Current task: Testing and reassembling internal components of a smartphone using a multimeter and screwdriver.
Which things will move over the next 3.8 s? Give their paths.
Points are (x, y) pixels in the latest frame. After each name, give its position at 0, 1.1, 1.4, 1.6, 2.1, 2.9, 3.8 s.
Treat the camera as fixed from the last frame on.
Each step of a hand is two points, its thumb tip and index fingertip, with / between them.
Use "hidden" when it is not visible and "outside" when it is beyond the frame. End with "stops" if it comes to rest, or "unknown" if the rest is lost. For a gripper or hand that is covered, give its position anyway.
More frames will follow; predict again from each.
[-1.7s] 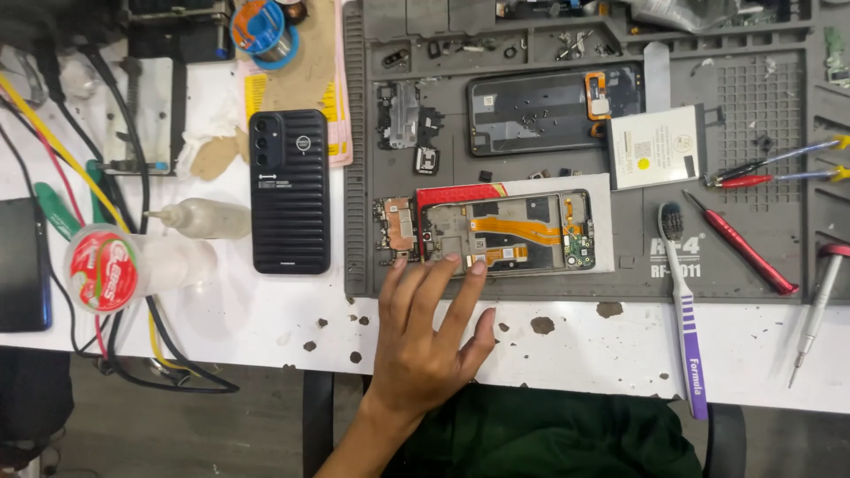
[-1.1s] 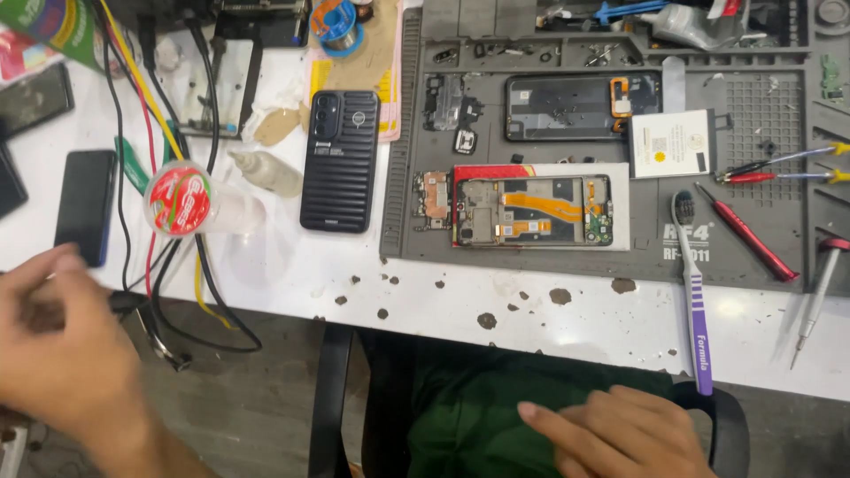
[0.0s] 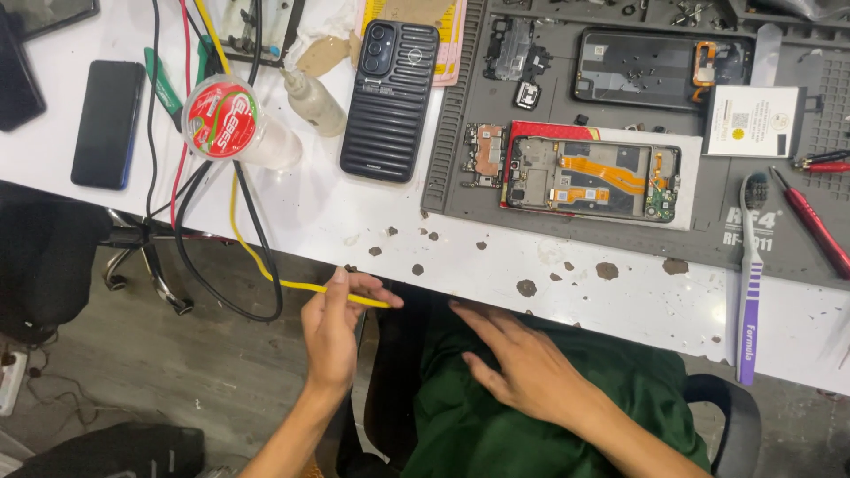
yellow charging cable: (239, 232) (497, 131) (648, 52) outside outside outside outside
purple and white toothbrush: (752, 279) (752, 279) (752, 279) (752, 279) (752, 279) (752, 279) (799, 246)
right hand: (466, 358)/(451, 308) outside outside outside/(846, 232) (733, 216)/(728, 159) (756, 177)/(739, 170) (776, 254)/(804, 246)

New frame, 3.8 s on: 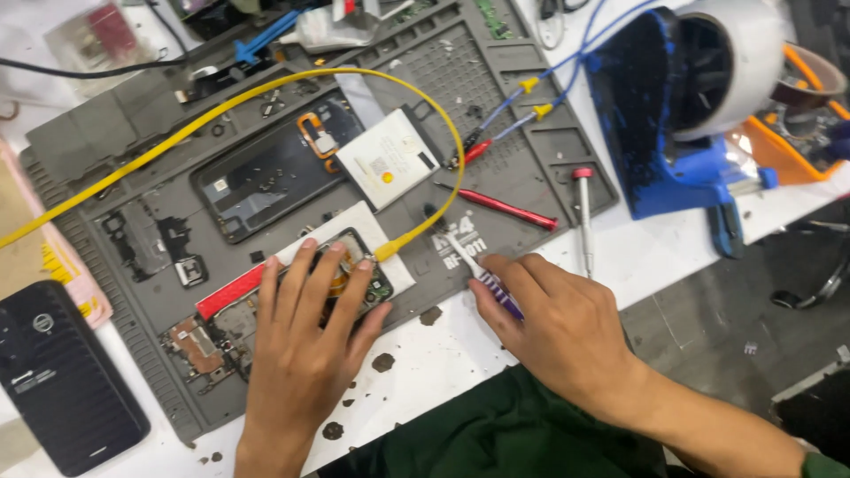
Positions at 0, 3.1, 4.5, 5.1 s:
red-tipped multimeter probe: hidden outside (336, 317) (325, 303)
purple and white toothbrush: (478, 270) (477, 299) stops
left hand: (389, 308)/(368, 268) outside outside/(162, 473) (218, 409)/(201, 389)
right hand: (475, 278)/(486, 260) outside (323, 286)/(261, 299) (320, 305)/(260, 305)

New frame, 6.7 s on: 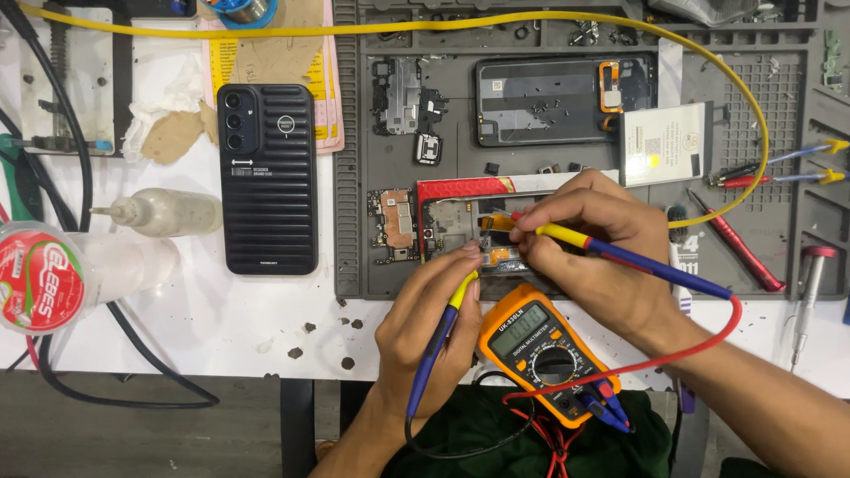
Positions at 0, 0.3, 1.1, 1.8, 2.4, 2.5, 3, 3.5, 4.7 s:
red-tipped multimeter probe: (618, 254) (620, 252) (619, 250) (618, 251) (619, 251) (618, 251) (618, 251) (628, 250) (551, 264)
right hand: (525, 233)/(523, 228) (532, 233)/(526, 226) (532, 233)/(527, 226) (532, 234)/(526, 228) (534, 234)/(525, 228) (533, 234)/(525, 228) (533, 233)/(526, 228) (537, 223)/(536, 220) (535, 224)/(495, 216)

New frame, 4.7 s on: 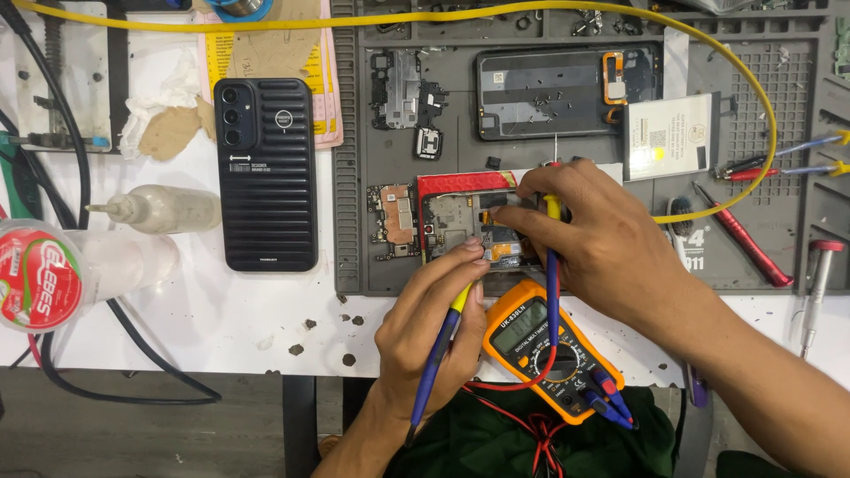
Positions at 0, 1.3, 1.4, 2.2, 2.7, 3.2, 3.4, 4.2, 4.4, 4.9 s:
red-tipped multimeter probe: (552, 259) (631, 275) (613, 264) stops
right hand: (536, 219)/(496, 211) (551, 227)/(524, 229) (530, 230)/(528, 225) (524, 238)/(531, 226) (526, 235)/(530, 225) (526, 236)/(529, 226) (526, 236)/(529, 226) (525, 234)/(527, 224) stops

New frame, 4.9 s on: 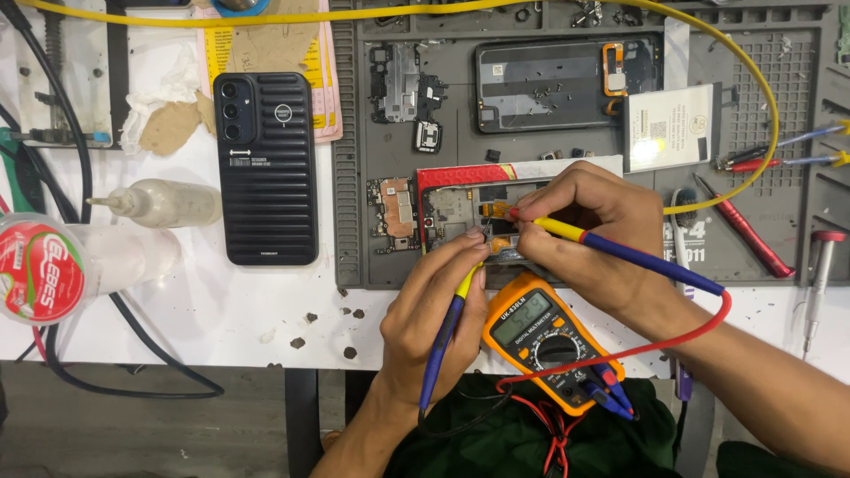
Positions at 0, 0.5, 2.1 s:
red-tipped multimeter probe: (611, 248) (595, 381) (683, 417)
black-tipped multimeter probe: (445, 332) (504, 468) (705, 456)
left hand: (478, 271)/(483, 247) (531, 418)/(542, 414) (498, 437)/(532, 468)
right hand: (522, 221)/(526, 214) (618, 425)/(581, 376) (646, 441)/(642, 426)

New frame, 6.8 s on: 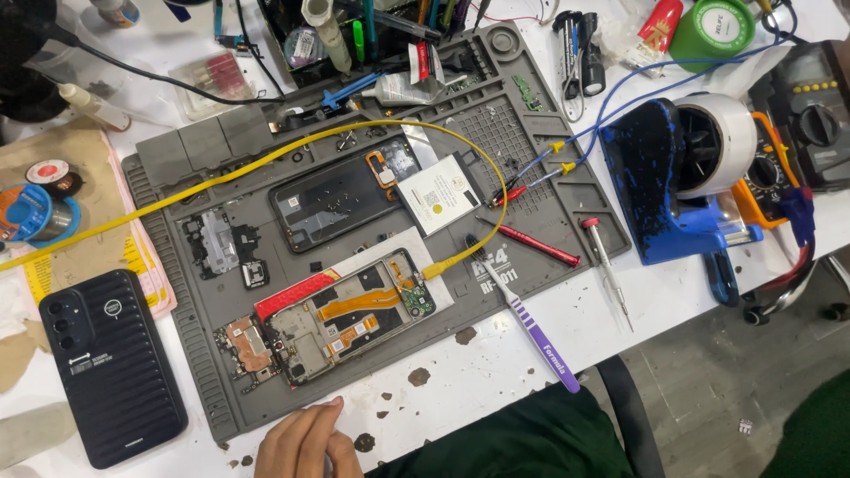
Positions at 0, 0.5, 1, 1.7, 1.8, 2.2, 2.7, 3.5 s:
purple and white toothbrush: (522, 312) (522, 312) (522, 312) (523, 309) (524, 311) (522, 311) (522, 309) (570, 311)

